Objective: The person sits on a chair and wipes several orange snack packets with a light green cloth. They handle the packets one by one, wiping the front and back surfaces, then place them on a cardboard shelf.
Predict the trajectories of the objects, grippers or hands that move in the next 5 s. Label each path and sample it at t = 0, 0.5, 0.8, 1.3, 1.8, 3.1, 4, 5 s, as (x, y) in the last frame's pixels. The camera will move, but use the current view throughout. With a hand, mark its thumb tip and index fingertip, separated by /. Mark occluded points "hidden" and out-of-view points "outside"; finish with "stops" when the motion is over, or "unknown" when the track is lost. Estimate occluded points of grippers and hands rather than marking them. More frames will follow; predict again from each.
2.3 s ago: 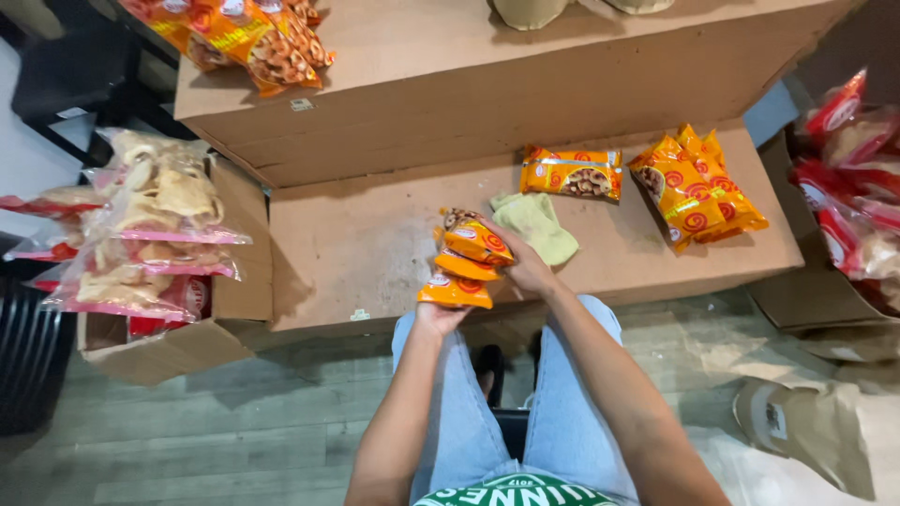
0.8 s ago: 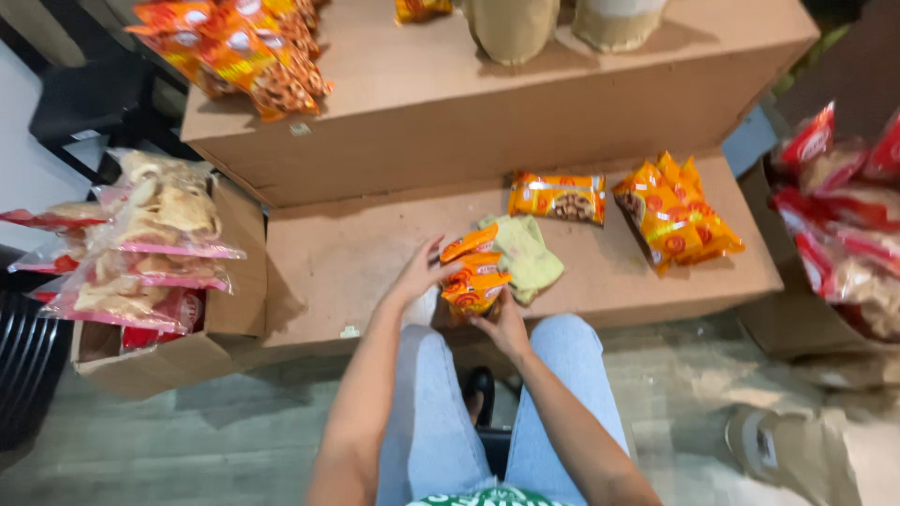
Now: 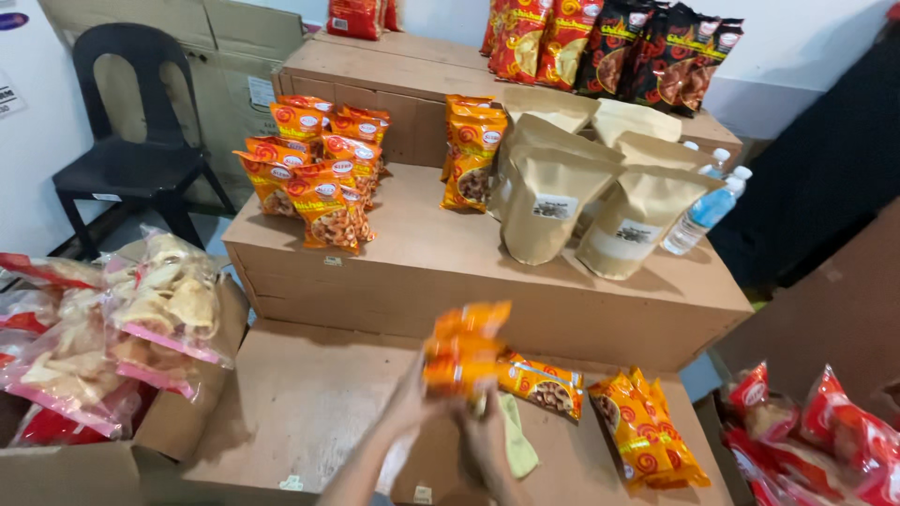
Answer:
bunch of orange snack packets: (463, 351) (446, 198) (435, 185) (407, 163) (408, 164) (410, 133) (412, 135) (415, 140)
left hand: (467, 407)/(448, 350) (462, 232)/(416, 202) (433, 226)/(404, 208) (403, 206)/(384, 196) (402, 205)/(383, 195) (434, 164)/(400, 140) (427, 169)/(419, 143) (439, 192)/(415, 146)
right hand: (452, 412)/(472, 379) (435, 249)/(467, 215) (436, 247)/(462, 215) (421, 231)/(435, 205) (441, 218)/(439, 192) (461, 211)/(493, 186) (452, 201)/(495, 190) (452, 203)/(493, 194)

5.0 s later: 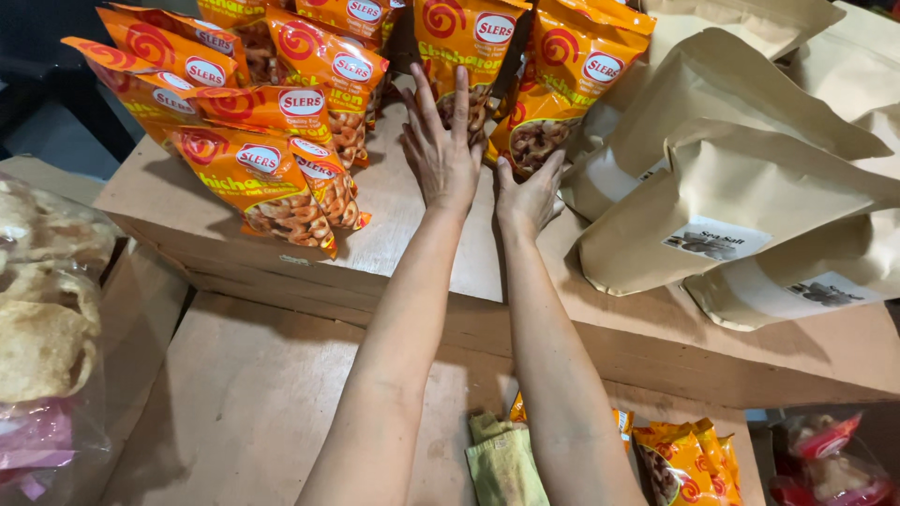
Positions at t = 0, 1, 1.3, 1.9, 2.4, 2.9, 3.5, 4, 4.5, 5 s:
bunch of orange snack packets: (467, 49) (571, 201) stops
bunch of orange snack packets: (686, 464) (686, 464) (686, 464) (686, 464) (686, 464) (676, 467) outside (463, 476) (438, 460) (449, 474)
light green cloth: (503, 461) (503, 461) (503, 461) (503, 461) (503, 461) (503, 461) (503, 461) (503, 461) (503, 461) outside
left hand: (486, 139)/(461, 55) (505, 228)/(466, 178) (510, 259)/(486, 197) (505, 362)/(471, 295) outside outside/(444, 503) outside/(440, 500) (403, 494)/(415, 478) (397, 490)/(386, 480) (409, 486)/(405, 483)
right hand: (502, 157)/(571, 148) (496, 215)/(506, 196) (493, 258)/(500, 239) (489, 459)/(515, 408) outside/(505, 485) outside outside outside outside/(551, 476) outside/(544, 500)

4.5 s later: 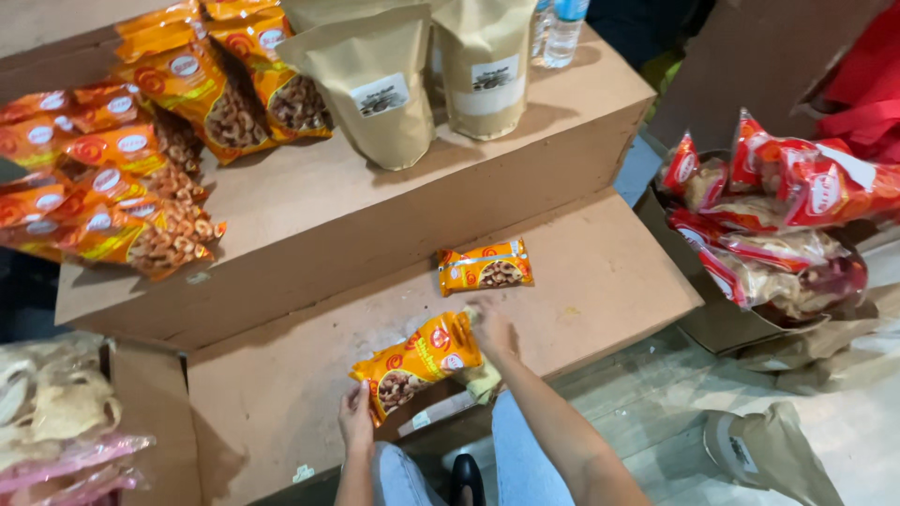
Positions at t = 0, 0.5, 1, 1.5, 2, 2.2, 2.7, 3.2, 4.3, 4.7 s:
bunch of orange snack packets: (418, 361) (423, 364) (431, 372) (441, 353) (448, 350) (445, 350) (439, 357) (453, 367) (474, 354) (471, 361)
light green cloth: (482, 374) (488, 367) (485, 322) (432, 361) (427, 361) (420, 365) (435, 332) (489, 329) (449, 349) (512, 316)
left hand: (365, 381)/(362, 383) (367, 372)/(368, 374) (400, 382)/(403, 386) (400, 387)/(400, 377) (402, 387)/(398, 373) (403, 386)/(401, 380) (434, 384)/(406, 358) (447, 404)/(439, 381) (436, 404)/(427, 398) (445, 404)/(436, 400)
right hand: (483, 325)/(468, 312) (493, 351)/(489, 335) (450, 355)/(450, 336) (393, 385)/(384, 362) (384, 406)/(383, 375) (401, 406)/(377, 372) (416, 350)/(404, 333) (475, 356)/(451, 339) (439, 383)/(414, 373) (493, 336)/(479, 318)

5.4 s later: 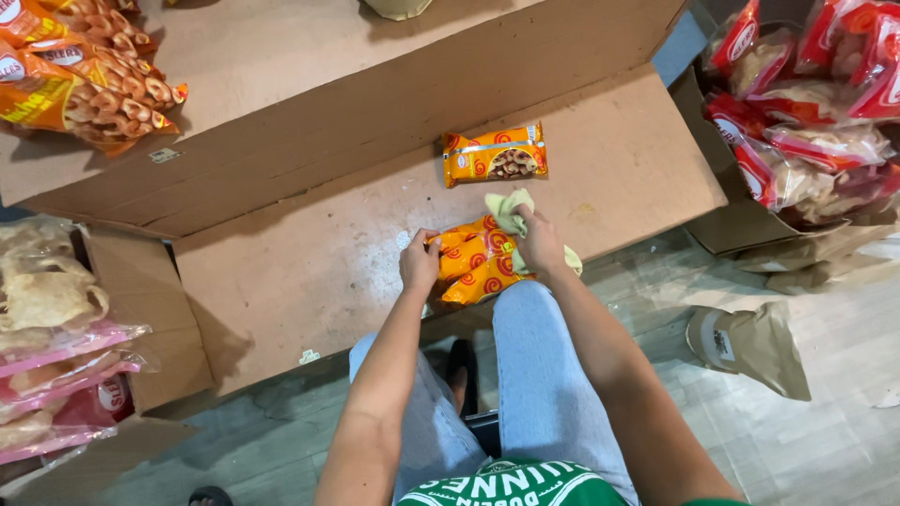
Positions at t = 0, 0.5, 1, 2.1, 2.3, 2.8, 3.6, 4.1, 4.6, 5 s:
bunch of orange snack packets: (478, 259) (444, 227) (461, 237) (464, 242) (465, 248) (458, 251) (456, 248) (446, 258) (465, 250) (464, 261)
light green cloth: (526, 229) (511, 233) (425, 241) (418, 268) (435, 249) (453, 228) (436, 238) (498, 211) (423, 258) (522, 216)
left hand: (443, 241)/(444, 237) (419, 251)/(421, 243) (431, 284)/(408, 268) (422, 272)/(418, 272) (419, 279)/(412, 272) (424, 277)/(418, 278) (425, 275)/(415, 265) (428, 282)/(422, 284) (433, 288)/(419, 274) (432, 291)/(426, 292)
right hand: (511, 242)/(507, 217) (510, 258)/(500, 231) (425, 281)/(396, 255) (414, 304)/(380, 286) (431, 283)/(398, 253) (447, 253)/(441, 210) (437, 260)/(421, 243) (496, 223)/(480, 189) (421, 276)/(388, 262) (508, 226)/(485, 212)

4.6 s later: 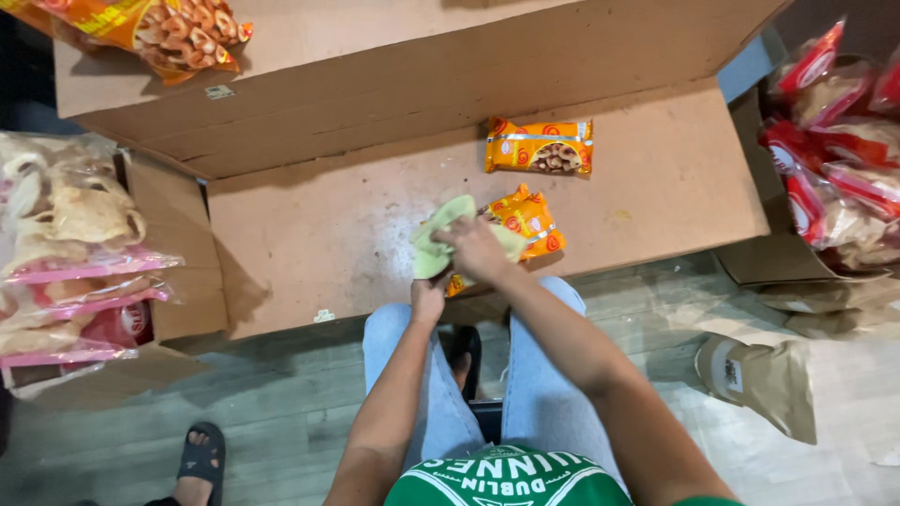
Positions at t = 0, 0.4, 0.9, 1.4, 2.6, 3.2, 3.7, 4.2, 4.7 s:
bunch of orange snack packets: (498, 238) (496, 248) (472, 229) stops
light green cloth: (457, 239) (561, 212) (547, 234) (440, 236) (562, 221) (538, 244) (538, 244) (535, 237) (536, 177)
left hand: (461, 270)/(448, 254) (459, 273)/(454, 273) (451, 268)/(430, 247) (441, 258)/(432, 248) (457, 258)/(421, 237) (511, 281)/(503, 198) (512, 280)/(506, 199) stops
right hand: (452, 257)/(421, 238) (544, 221)/(523, 203) (536, 229)/(544, 224) (451, 274)/(412, 250) (574, 209)/(570, 189) (518, 228)/(507, 227) (521, 229)/(506, 230) (521, 226)/(516, 215) (535, 168)/(532, 158)

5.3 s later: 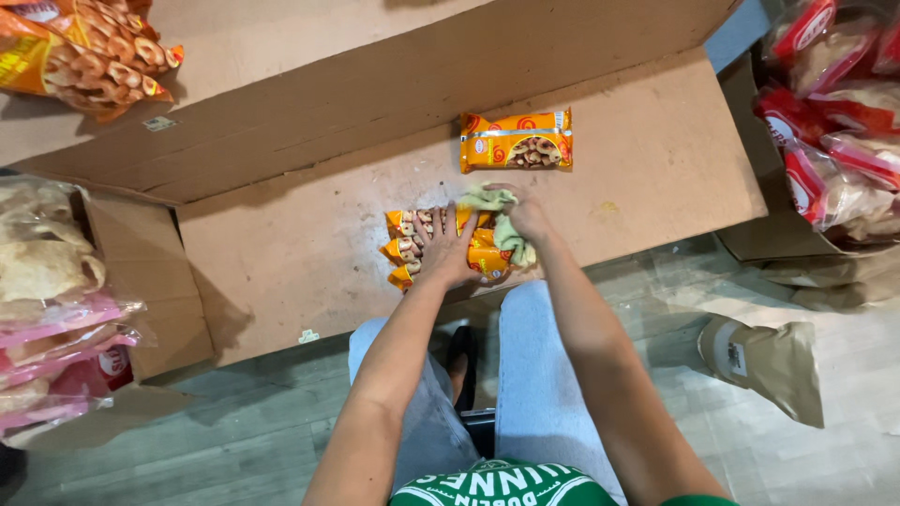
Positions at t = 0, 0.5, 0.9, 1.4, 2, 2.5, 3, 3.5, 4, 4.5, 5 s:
bunch of orange snack packets: (447, 246) (428, 251) (426, 252) (422, 252) (421, 253) (420, 253) (412, 258) (445, 242) (379, 274) (373, 292) (381, 289)
light green cloth: (503, 222) (532, 240) (503, 250) (499, 252) (491, 250) (498, 257) (495, 238) (478, 202) (424, 252) (377, 244) (379, 237)
left hand: (488, 287)/(482, 212) (480, 281)/(480, 218) (475, 282)/(476, 243) (469, 284)/(466, 239) (470, 288)/(464, 232) (466, 290)/(464, 235) (461, 281)/(454, 251) (449, 275)/(420, 220) (360, 249)/(344, 236) (351, 260)/(348, 253) (343, 253)/(343, 260)
right hand: (495, 217)/(475, 189) (531, 228)/(523, 214) (487, 238)/(476, 225) (482, 250)/(470, 247) (472, 253)/(462, 255) (471, 255)/(465, 260) (489, 227)/(490, 226) (472, 209)/(466, 210) (429, 270)/(424, 242) (376, 269)/(358, 242) (385, 270)/(358, 243)

